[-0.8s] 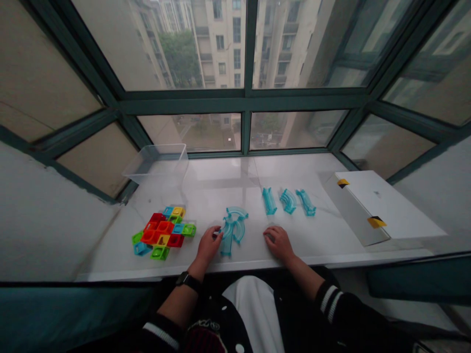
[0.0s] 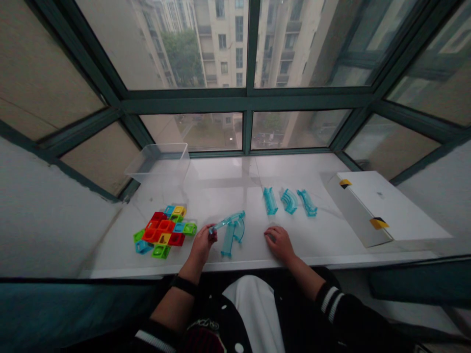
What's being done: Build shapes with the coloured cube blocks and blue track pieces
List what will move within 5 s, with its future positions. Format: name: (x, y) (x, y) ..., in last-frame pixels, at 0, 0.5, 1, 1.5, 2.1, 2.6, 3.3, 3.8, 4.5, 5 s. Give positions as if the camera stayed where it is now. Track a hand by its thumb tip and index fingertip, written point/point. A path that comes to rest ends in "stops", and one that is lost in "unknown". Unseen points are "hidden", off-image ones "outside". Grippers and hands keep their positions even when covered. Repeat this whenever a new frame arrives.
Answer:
curved blue track piece: (227, 221) (219, 217) (239, 217) (256, 211) (295, 195) (293, 195) stops
left hand: (213, 228)/(214, 226) (211, 227)/(213, 227) (238, 232)/(235, 232) (257, 231)/(256, 223) (294, 221)/(293, 205) (296, 217)/(291, 201) (296, 219)/(291, 203) (297, 220)/(292, 205) (214, 237)/(214, 245) (222, 240)/(222, 235)
right hand: (268, 236)/(265, 234) (268, 236)/(265, 235) (250, 238)/(246, 227) (263, 229)/(261, 224) (300, 210)/(299, 207) (296, 206)/(294, 203) (296, 208)/(293, 204) (296, 209)/(292, 203) (279, 235)/(275, 232) (266, 240)/(262, 234)

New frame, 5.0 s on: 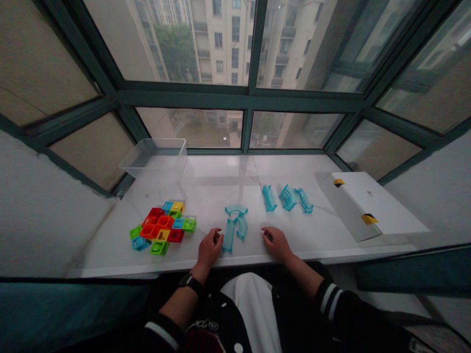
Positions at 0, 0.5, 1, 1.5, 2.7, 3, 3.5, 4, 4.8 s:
curved blue track piece: (242, 228) (245, 228) (250, 228) (251, 228) (249, 230) (249, 230) (251, 229) (247, 228) (262, 215)
curved blue track piece: (236, 209) (236, 209) (236, 209) (236, 209) (233, 225) (233, 226) (231, 228) (234, 226) (236, 224)
straight blue track piece: (229, 235) (229, 235) (226, 238) (229, 232) (231, 222) stops
left hand: (222, 236)/(222, 232) (223, 241)/(224, 232) (214, 239)/(220, 235) (215, 228)/(223, 226) (228, 242)/(233, 232) (229, 243)/(232, 237) (230, 244)/(232, 241) (236, 245)/(240, 236) (248, 250)/(255, 243)
right hand: (265, 235)/(261, 230) (248, 236)/(245, 231) (256, 240)/(254, 233) (256, 240)/(254, 232) (257, 241)/(253, 230) (258, 240)/(254, 231) (255, 242)/(254, 235) (256, 244)/(253, 239) (269, 231)/(267, 231)

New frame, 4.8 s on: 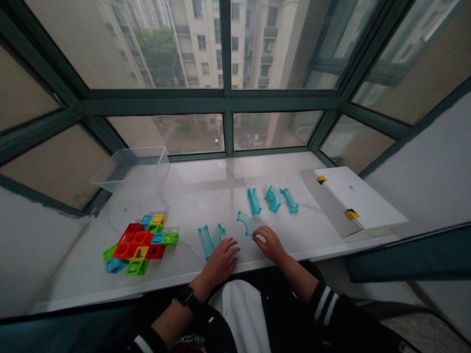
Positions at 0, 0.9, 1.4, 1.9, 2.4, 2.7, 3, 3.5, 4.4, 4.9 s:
curved blue track piece: (247, 221) (278, 191) stops
curved blue track piece: (218, 234) (218, 234) (218, 234) (218, 234) (218, 234) (218, 234) (218, 234) (220, 239) (244, 244) (242, 241)
left hand: (234, 259)/(241, 250) (237, 256)/(243, 249) (237, 256)/(244, 249) (237, 255)/(244, 249) (237, 256)/(244, 248) (225, 243)/(229, 238) (205, 247)/(203, 241) (213, 255)/(213, 245) stops
right hand: (254, 237)/(252, 237) (282, 202)/(280, 201) (281, 203)/(279, 202) (280, 204)/(279, 202) (281, 206)/(281, 199) (271, 227)/(266, 224) (246, 247)/(240, 240) (225, 259)/(222, 248) (260, 235)/(255, 232) (249, 246)/(248, 243)

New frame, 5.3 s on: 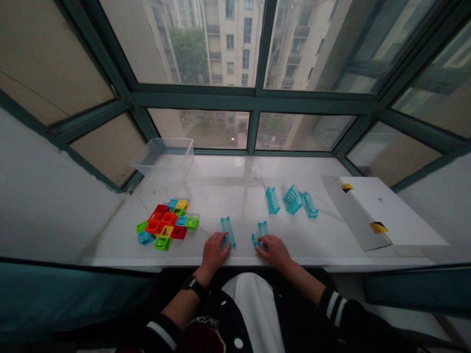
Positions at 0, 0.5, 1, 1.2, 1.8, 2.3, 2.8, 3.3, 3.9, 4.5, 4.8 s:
curved blue track piece: (261, 233) (264, 229) (298, 196) (303, 192) stops
straight blue track piece: (228, 232) (229, 231) (232, 230) (231, 230) (231, 230) (232, 229) (231, 229) (231, 229) (232, 229) (248, 223) (258, 216)
left hand: (228, 243)/(229, 234) (228, 243)/(229, 234) (229, 243)/(230, 233) (229, 243)/(230, 233) (229, 243)/(230, 234) (229, 244)/(230, 234) (229, 244)/(230, 234) (229, 243)/(230, 234) (228, 244)/(230, 236) (244, 239)/(246, 231) (254, 235)/(256, 227)
right hand: (259, 248)/(258, 242) (274, 245)/(269, 242) (302, 219)/(299, 216) (309, 209)/(306, 205) (303, 202)/(301, 200) (303, 203)/(301, 201) (302, 205)/(300, 200) (302, 205)/(300, 197) (274, 241)/(269, 235) (254, 242)/(249, 233) (261, 236)/(257, 233)

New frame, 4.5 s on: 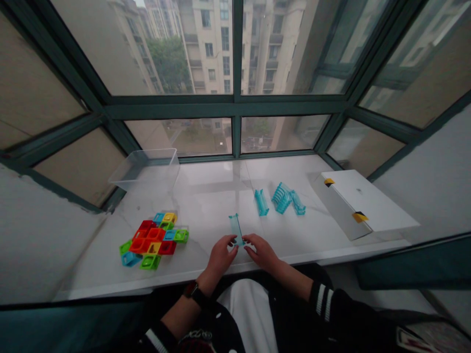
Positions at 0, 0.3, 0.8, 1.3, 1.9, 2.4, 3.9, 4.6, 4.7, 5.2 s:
straight blue track piece: (236, 229) (244, 222) (264, 202) (261, 198) stops
left hand: (236, 246)/(237, 237) (245, 240)/(247, 232) (233, 242)/(233, 231) (232, 243)/(233, 233) (232, 243)/(233, 233) (232, 243)/(233, 233) (260, 214)/(259, 213) stops
right hand: (246, 248)/(240, 239) (252, 241)/(248, 238) (269, 216)/(266, 215) (267, 206)/(264, 204) (267, 207)/(264, 205) (268, 208)/(264, 206) (268, 206)/(263, 204) (272, 205)/(267, 202) (273, 206)/(268, 203) (273, 209)/(267, 206)

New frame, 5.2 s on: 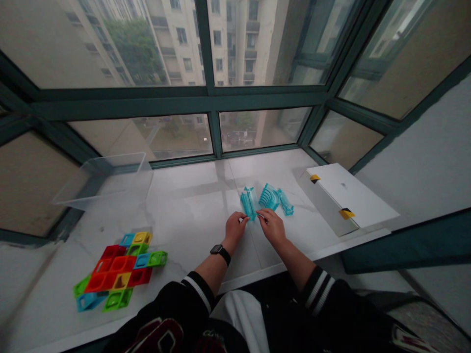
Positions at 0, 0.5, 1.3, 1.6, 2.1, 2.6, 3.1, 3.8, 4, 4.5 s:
left hand: (248, 217)/(247, 219) (248, 217)/(247, 219) (249, 215)/(248, 217) (248, 216)/(248, 218) (247, 216)/(247, 218) (247, 219)/(247, 218) (247, 219)/(247, 218) (247, 220)/(247, 217) (236, 229)/(235, 224) (118, 277)/(119, 271)
right hand: (260, 215)/(255, 212) (257, 216)/(251, 212) (258, 215)/(252, 211) (258, 215)/(252, 212) (257, 215)/(251, 212) (257, 217)/(254, 205) (257, 216)/(254, 207) (258, 220)/(256, 210) (261, 231)/(258, 223) (261, 237)/(256, 230)

